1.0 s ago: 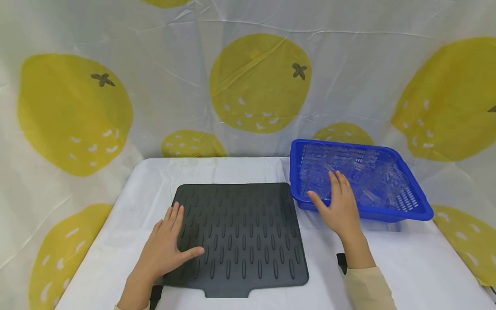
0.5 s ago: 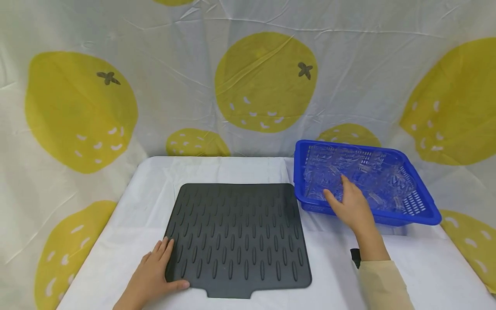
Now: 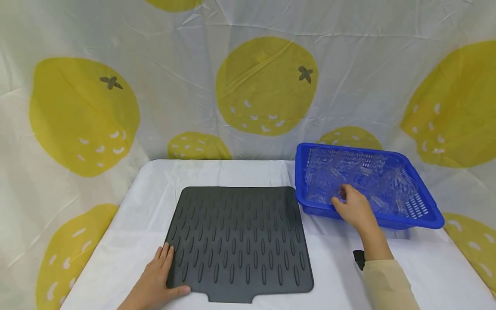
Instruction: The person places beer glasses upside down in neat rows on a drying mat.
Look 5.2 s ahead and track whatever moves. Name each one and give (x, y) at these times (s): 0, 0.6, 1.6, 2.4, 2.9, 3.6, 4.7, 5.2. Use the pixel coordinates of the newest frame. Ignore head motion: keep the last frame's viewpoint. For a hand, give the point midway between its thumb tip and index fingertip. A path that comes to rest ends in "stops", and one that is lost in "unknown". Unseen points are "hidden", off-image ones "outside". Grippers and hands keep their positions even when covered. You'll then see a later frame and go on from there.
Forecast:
clear beer mug with handle: (321, 182) (321, 182) (321, 181) (324, 182) (326, 179) (326, 171) (281, 189) (264, 199)
right hand: (342, 193) (344, 200) (341, 189) (348, 184) (353, 177) (355, 169) (309, 184) (290, 194)

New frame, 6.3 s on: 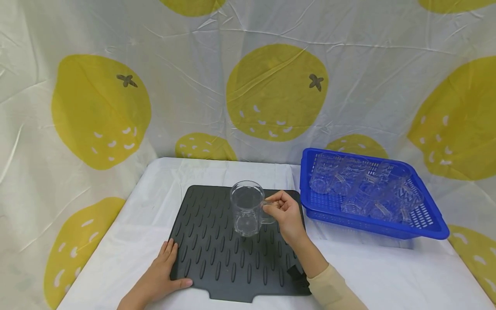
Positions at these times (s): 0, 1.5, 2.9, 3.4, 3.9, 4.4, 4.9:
clear beer mug with handle: (247, 208) (248, 207) (245, 229) (240, 229) (225, 224) (209, 208) (203, 196)
right hand: (270, 206) (272, 209) (273, 218) (271, 202) (251, 196) (234, 190) (229, 184)

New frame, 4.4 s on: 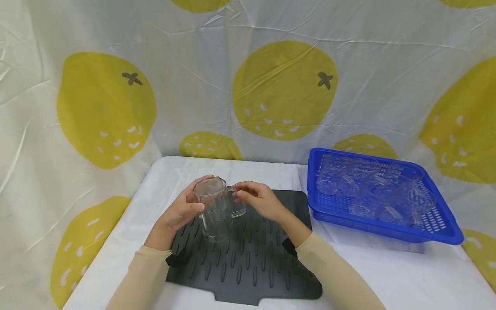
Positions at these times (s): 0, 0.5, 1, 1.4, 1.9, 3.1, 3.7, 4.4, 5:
clear beer mug with handle: (215, 209) (209, 197) (207, 191) (206, 189) stops
left hand: (214, 190) (210, 179) (208, 178) (206, 178) (205, 177) (188, 190) (180, 220) (204, 246) (202, 257)
right hand: (240, 191) (235, 184) (230, 184) (227, 185) (225, 183) (251, 185) (275, 189) (363, 186) (413, 201)

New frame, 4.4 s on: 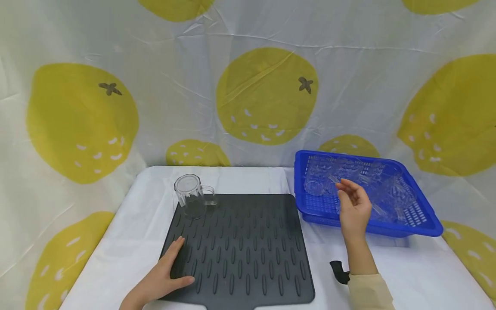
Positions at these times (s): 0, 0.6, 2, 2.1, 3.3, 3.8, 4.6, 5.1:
clear beer mug with handle: (353, 197) (353, 197) (353, 196) (353, 196) (353, 192) (353, 184) (332, 181) (316, 182)
left hand: (194, 257) (192, 268) stops
right hand: (348, 185) (395, 197) (377, 208) (376, 207) (379, 187) (381, 180) (357, 178) (341, 178)

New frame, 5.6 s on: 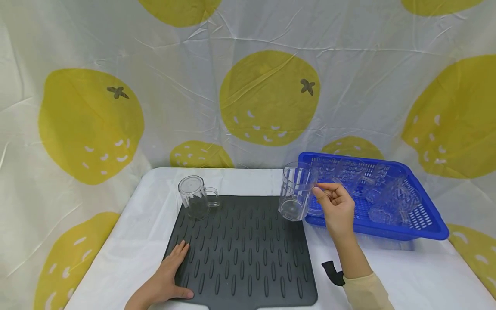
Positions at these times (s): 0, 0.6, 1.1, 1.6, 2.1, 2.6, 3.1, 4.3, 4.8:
clear beer mug with handle: (296, 192) (273, 203) (260, 210) (250, 215) (247, 218) (246, 220) (247, 222) (246, 238) (248, 236)
right hand: (322, 188) (297, 200) (283, 207) (273, 211) (273, 211) (272, 213) (274, 219) (274, 231) (272, 212)

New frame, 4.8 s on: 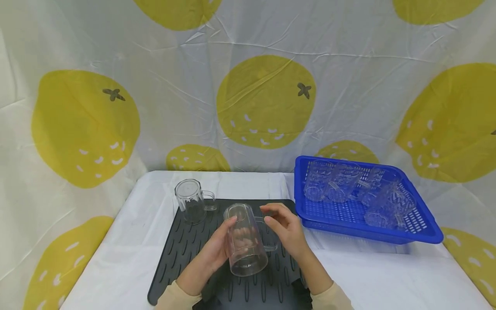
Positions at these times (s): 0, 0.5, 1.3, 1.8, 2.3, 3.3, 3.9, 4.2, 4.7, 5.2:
clear beer mug with handle: (245, 239) (242, 234) (238, 228) (232, 212) (231, 204) stops
left hand: (245, 218) (243, 214) (242, 215) (235, 200) (232, 194) (232, 193) (229, 187) (218, 190) (209, 212) (197, 241)
right hand: (269, 215) (265, 210) (259, 211) (254, 203) (251, 201) (250, 202) (252, 199) (259, 199) (270, 200) (292, 199)

